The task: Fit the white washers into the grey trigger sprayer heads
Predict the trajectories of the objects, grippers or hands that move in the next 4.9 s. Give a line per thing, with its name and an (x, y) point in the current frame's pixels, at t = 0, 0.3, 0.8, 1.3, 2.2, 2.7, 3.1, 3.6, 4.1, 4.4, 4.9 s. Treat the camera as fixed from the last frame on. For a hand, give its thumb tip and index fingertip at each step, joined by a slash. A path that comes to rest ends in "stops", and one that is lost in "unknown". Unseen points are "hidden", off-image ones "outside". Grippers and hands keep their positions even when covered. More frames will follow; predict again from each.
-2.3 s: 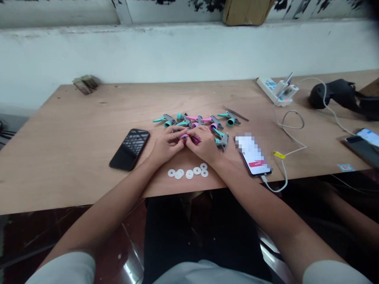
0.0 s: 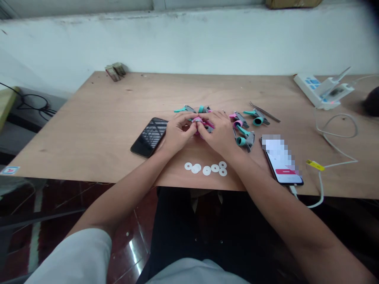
pink and grey trigger sprayer head: (197, 123) (196, 121) (197, 122) (188, 129) (188, 135) (191, 131) stops
teal and grey trigger sprayer head: hidden hidden hidden hidden (231, 138) (240, 125) (209, 128) (199, 121) (201, 125) stops
white washer: (198, 167) (198, 167) (198, 167) (198, 167) (198, 167) (198, 167) (198, 167) (198, 167) (197, 165) (200, 150) (207, 122)
left hand: (198, 122)/(199, 117) (195, 122)/(198, 116) (197, 123)/(199, 117) (182, 132)/(188, 125) (187, 140)/(191, 133) (204, 132)/(209, 123) (205, 132)/(210, 116) (203, 126)/(201, 111) (202, 129)/(206, 116) stops
right hand: (199, 122)/(195, 119) (198, 122)/(194, 120) (199, 122)/(196, 122) (208, 129)/(203, 131) (232, 145)/(229, 135) (233, 129)/(228, 119) (204, 132)/(201, 120) (197, 170)/(196, 163) (197, 168)/(196, 167) (198, 151)/(203, 150) (207, 121)/(206, 120)

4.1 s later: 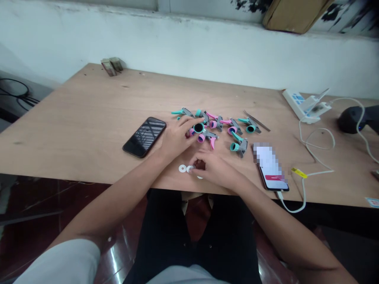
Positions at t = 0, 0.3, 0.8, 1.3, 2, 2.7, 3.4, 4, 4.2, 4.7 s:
white washer: (191, 168) (196, 153) (204, 126) (197, 131) (202, 132) (202, 131) (201, 130) (201, 129) (202, 130) (196, 123)
left hand: (199, 132)/(203, 120) (198, 133)/(204, 122) (198, 134)/(202, 122) (196, 134)/(202, 122) (197, 135)/(204, 122) (200, 137)/(208, 123) (200, 133)/(205, 125) (199, 133)/(206, 124) (197, 133)/(206, 124) (193, 125)/(199, 115)
right hand: (191, 171)/(191, 171) (195, 154)/(199, 154) (204, 126)/(203, 124) (203, 135)/(197, 136) (204, 127)/(205, 132) (206, 129)/(204, 127) (201, 132)/(203, 130) (202, 131)/(202, 130) (203, 132)/(201, 129) (204, 129)/(202, 128)

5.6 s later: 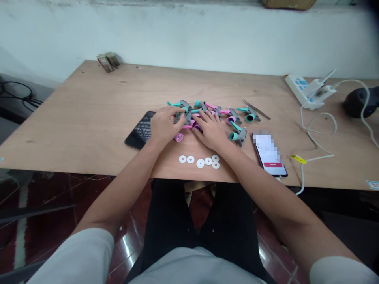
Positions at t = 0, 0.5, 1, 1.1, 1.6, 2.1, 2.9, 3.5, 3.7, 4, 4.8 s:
teal and grey trigger sprayer head: (238, 135) (238, 135) (238, 135) (238, 135) (238, 135) (235, 136) (190, 113) (193, 115) (194, 115) (195, 117) (196, 119)
pink and grey trigger sprayer head: (197, 125) (206, 122) (211, 123) stops
white washer: (191, 159) (191, 159) (191, 157) (194, 155) hidden hidden hidden (196, 118) stops
left hand: (181, 116)/(184, 113) (187, 119)/(190, 112) (187, 119)/(192, 112) (187, 120)/(193, 112) (188, 122)/(196, 114) (184, 121)/(195, 115) (194, 123)/(195, 111) (196, 124)/(198, 114) (196, 123)/(199, 114) (195, 125)/(200, 112) (193, 122)/(200, 116)
right hand: (194, 129)/(193, 116) (202, 128)/(200, 119) (190, 160)/(192, 158) (192, 157)/(195, 157) (242, 122)/(234, 123) (229, 141)/(229, 140) (194, 120)/(192, 110) (196, 117)/(199, 116) (195, 116)/(200, 117) (195, 117)/(198, 117) (197, 119)/(197, 121)

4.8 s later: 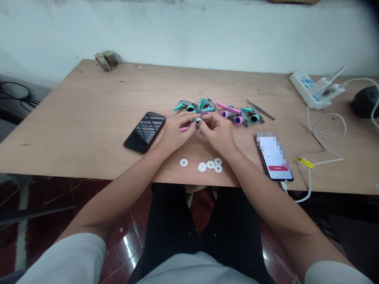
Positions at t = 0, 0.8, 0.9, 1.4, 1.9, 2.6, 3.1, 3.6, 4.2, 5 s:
teal and grey trigger sprayer head: (198, 121) (198, 119) (197, 119) (200, 119) (200, 119) (198, 136) (197, 132) (195, 133) (199, 136) (199, 136)
pink and grey trigger sprayer head: (213, 124) (213, 124) (213, 124) (213, 124) (213, 124) (213, 124) (216, 130) (212, 128) (197, 118) (187, 106)
white washer: (198, 120) (198, 119) (197, 119) hidden hidden (194, 138) hidden hidden (194, 139) (194, 139)
white washer: (210, 164) (210, 164) (210, 164) (210, 164) (210, 164) (204, 164) (219, 119) (214, 126) (206, 114) (220, 113)
left hand: (195, 123)/(202, 117) (195, 122)/(200, 113) (195, 122)/(199, 113) (195, 121)/(202, 115) (193, 123)/(200, 118) (197, 140)/(203, 138) (197, 132)/(202, 130) (197, 133)/(203, 132) (198, 125)/(202, 113) (187, 114)/(187, 95)
right hand: (198, 121)/(199, 122) (199, 121)/(198, 120) (199, 121)/(198, 120) (199, 120)/(200, 112) (197, 123)/(198, 111) (202, 170)/(201, 167) (214, 124)/(214, 122) (211, 130)/(207, 123) (197, 116)/(198, 122) (210, 109)/(206, 112)

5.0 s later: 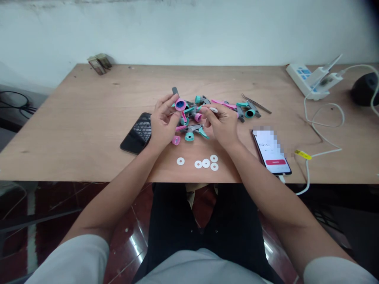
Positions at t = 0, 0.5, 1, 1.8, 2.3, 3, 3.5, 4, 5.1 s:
pink and grey trigger sprayer head: (179, 105) (178, 104) (186, 109) (191, 114) (190, 115) (190, 117) (185, 109) (193, 108) (200, 120)
white washer: (213, 110) (208, 111) (203, 112) (192, 114) (191, 116) (190, 118) (184, 111) hidden hidden
left hand: (179, 114)/(179, 94) (177, 113)/(176, 95) (189, 121)/(187, 102) (191, 122)/(192, 108) (191, 121)/(191, 111) (189, 121)/(191, 113) (183, 113)/(182, 100) (182, 111)/(184, 102) (177, 121)/(185, 120)
right hand: (202, 106)/(199, 110) (208, 100)/(196, 107) (195, 111)/(192, 103) (193, 116)/(194, 119) (193, 119)/(190, 114) (192, 119)/(189, 115) (186, 121)/(189, 98) (200, 109)/(195, 99) (193, 121)/(194, 116)

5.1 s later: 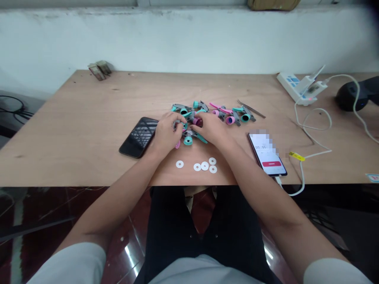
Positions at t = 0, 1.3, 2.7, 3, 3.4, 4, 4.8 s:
pink and grey trigger sprayer head: (198, 123) (210, 130) hidden hidden hidden hidden hidden
pink and grey trigger sprayer head: (194, 120) (185, 118) (184, 119) stops
white washer: (205, 166) (204, 160) (186, 119) stops
left hand: (177, 124)/(184, 123) (187, 120)/(184, 114) (188, 122)/(185, 114) (189, 122)/(186, 113) (190, 124)/(191, 110) (188, 121)/(191, 112) (187, 123)/(193, 108)
right hand: (192, 124)/(193, 119) (201, 163)/(203, 164) (184, 117)/(190, 112) (185, 117)/(183, 117) (186, 116)/(186, 116) (186, 118)/(185, 118) (188, 122)/(185, 120)

